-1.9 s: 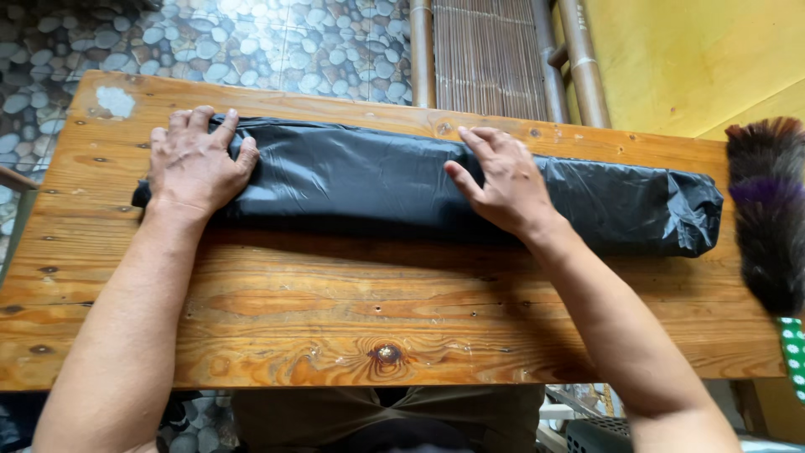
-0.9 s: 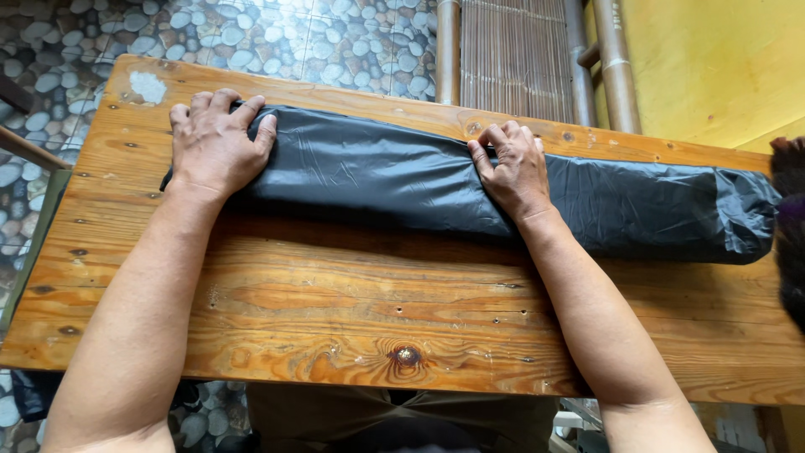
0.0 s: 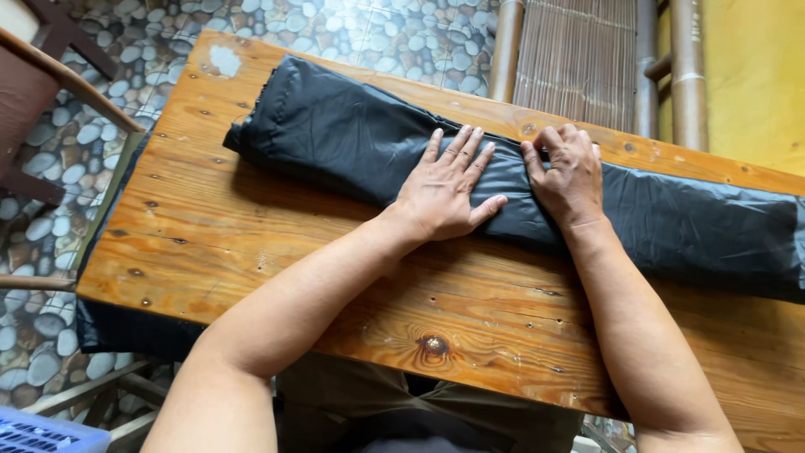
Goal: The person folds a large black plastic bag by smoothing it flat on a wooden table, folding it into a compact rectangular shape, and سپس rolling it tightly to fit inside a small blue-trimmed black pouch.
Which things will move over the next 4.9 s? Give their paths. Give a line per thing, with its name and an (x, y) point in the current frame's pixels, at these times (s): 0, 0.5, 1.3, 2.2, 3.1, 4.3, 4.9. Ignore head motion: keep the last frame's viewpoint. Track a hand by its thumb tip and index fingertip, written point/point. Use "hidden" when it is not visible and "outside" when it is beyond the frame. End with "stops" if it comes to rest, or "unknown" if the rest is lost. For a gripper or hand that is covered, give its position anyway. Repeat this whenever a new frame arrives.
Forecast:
left hand: (506, 203)/(491, 149) (396, 152)/(379, 106) (397, 142)/(395, 95) (500, 186)/(501, 148) (499, 187)/(499, 150) (496, 188)/(502, 146) (499, 186)/(503, 145)
right hand: (523, 146)/(537, 153) (523, 147)/(539, 155) (520, 147)/(535, 156) (590, 175)/(596, 152) (656, 183)/(656, 154) (716, 198)/(728, 171) outside

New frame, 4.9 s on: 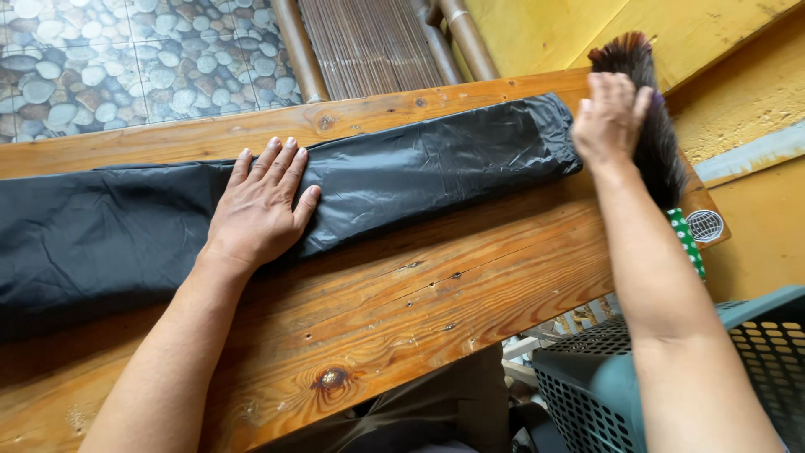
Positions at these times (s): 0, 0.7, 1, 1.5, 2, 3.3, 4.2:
black plastic bag: (327, 199) (304, 206) (298, 205) (296, 208) (307, 205) (324, 198) (324, 199)
feather duster with green dotted handle: (655, 154) (632, 170) (488, 198) (553, 193) (641, 169) (635, 148) (635, 148)
right hand: (587, 101)/(592, 75) (640, 185)/(649, 199) (550, 275)/(523, 238) (578, 293)/(568, 284) (656, 200)/(659, 176) (410, 179)/(410, 138) (488, 139)/(496, 107)

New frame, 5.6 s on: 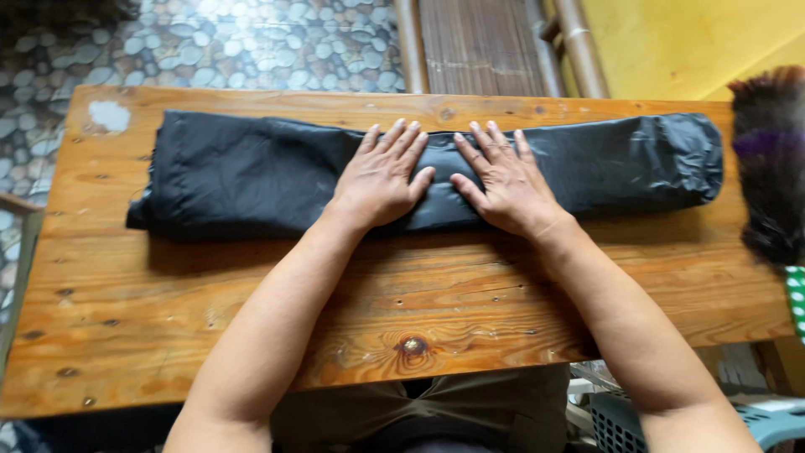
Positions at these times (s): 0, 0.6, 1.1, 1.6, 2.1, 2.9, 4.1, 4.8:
black plastic bag: (435, 179) (428, 179) (424, 180) (420, 180) (419, 177) (422, 178) (439, 179) (449, 179)
left hand: (434, 174)/(424, 137) (293, 156)/(262, 119) (286, 157)/(256, 119) (273, 153)/(260, 120) (248, 137)/(235, 104) (180, 186)/(152, 198) (262, 200)/(231, 170) (277, 204)/(258, 146)
right hand: (453, 181)/(455, 138) (454, 181)/(456, 139) (455, 180)/(455, 139) (278, 184)/(274, 139) (264, 177)/(260, 137) (267, 180)/(263, 142) (268, 178)/(271, 138) (276, 159)/(269, 128)

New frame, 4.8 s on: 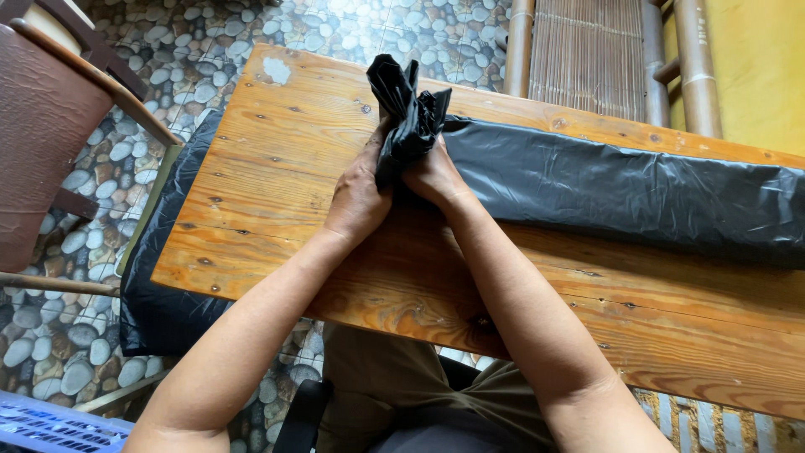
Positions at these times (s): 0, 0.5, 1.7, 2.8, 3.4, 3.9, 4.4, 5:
black plastic bag: (553, 181) (561, 182) (582, 188) (587, 192) (597, 192) (610, 192) stops
left hand: (396, 168)/(394, 115) (387, 177)/(405, 124) (402, 178)/(421, 147) (431, 156)/(436, 120) (440, 166)/(438, 134) (445, 165)/(451, 134) (445, 169)/(449, 135) (433, 175)/(382, 152)
right hand: (397, 133)/(397, 106) (431, 121)/(427, 106) (434, 119)/(426, 117) (440, 125)/(437, 127) (487, 130)/(491, 103) (482, 157)/(488, 129) (476, 168)/(461, 146) (475, 173)/(459, 153)

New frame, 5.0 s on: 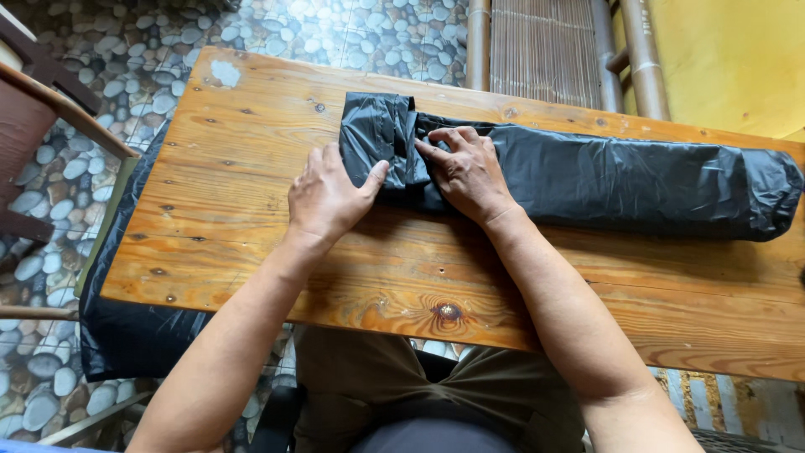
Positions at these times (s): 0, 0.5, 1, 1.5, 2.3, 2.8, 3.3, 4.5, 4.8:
black plastic bag: (561, 179) (567, 179) (570, 178) (579, 176) (606, 180) (610, 181) (609, 181) (612, 178) (615, 177)
left hand: (387, 168)/(336, 150) (388, 158)/(347, 146) (419, 148)/(373, 146) (410, 167)/(379, 152) (445, 183)/(419, 138) (441, 197)/(453, 136) (442, 199)/(460, 143) (442, 207)/(482, 161) (484, 166)/(480, 122)
right hand: (431, 165)/(414, 146) (434, 167)/(420, 149) (439, 169)/(422, 150) (452, 146)/(440, 124) (443, 160)/(449, 125) (447, 156)/(458, 133) (483, 128)/(490, 119) (500, 128)/(521, 115) (497, 127)/(515, 113)

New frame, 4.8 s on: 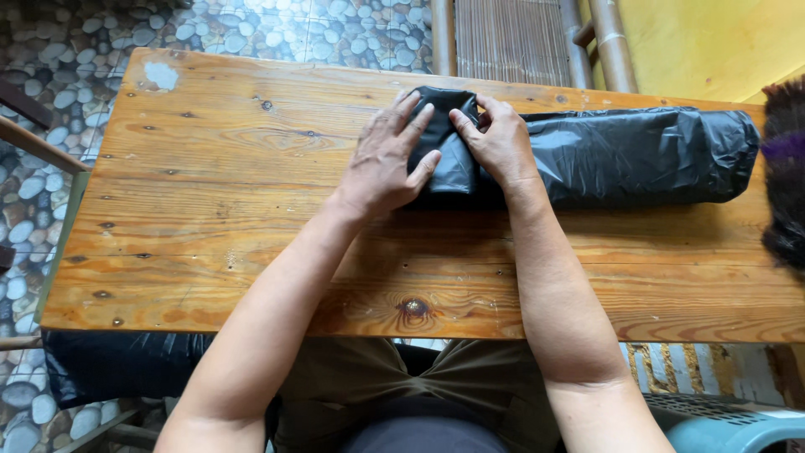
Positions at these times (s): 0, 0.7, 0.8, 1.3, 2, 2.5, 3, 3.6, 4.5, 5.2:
black plastic bag: (572, 156) (564, 157) (562, 159) (563, 162) (568, 166) (549, 161) (543, 166) (544, 162) (541, 163) (544, 158)
left hand: (439, 156)/(431, 109) (449, 171)/(437, 125) (449, 170)/(437, 125) (482, 130)/(468, 109) (486, 157)/(511, 132) (506, 177)/(507, 137) (501, 188)/(505, 142) (501, 184)/(524, 145) (520, 184)/(526, 145) (523, 184)/(529, 141)
right hand: (452, 113)/(471, 96) (441, 149)/(447, 119) (443, 149)/(450, 118) (465, 156)/(454, 122) (529, 147)/(534, 122) (598, 143)/(605, 119) (591, 148)/(602, 122) (629, 147)/(646, 124) (633, 149)/(645, 125) (740, 139)/(760, 131)

